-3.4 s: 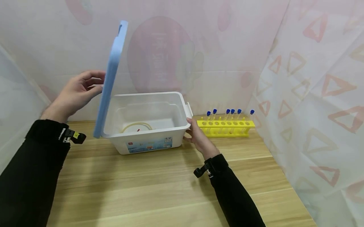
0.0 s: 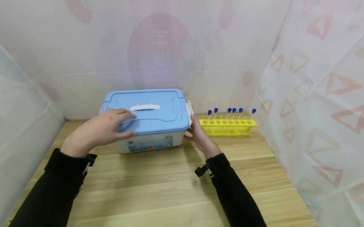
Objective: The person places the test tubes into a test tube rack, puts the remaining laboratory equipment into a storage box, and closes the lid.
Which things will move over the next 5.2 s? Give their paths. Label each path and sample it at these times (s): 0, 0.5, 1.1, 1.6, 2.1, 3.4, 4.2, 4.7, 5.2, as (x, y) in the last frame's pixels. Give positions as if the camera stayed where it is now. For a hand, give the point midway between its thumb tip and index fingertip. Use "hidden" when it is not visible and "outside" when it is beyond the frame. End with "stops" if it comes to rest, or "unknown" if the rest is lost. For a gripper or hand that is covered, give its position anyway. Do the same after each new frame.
left hand: (131, 126) (137, 130) (115, 112) (97, 115) (96, 112) (101, 110) (103, 109) stops

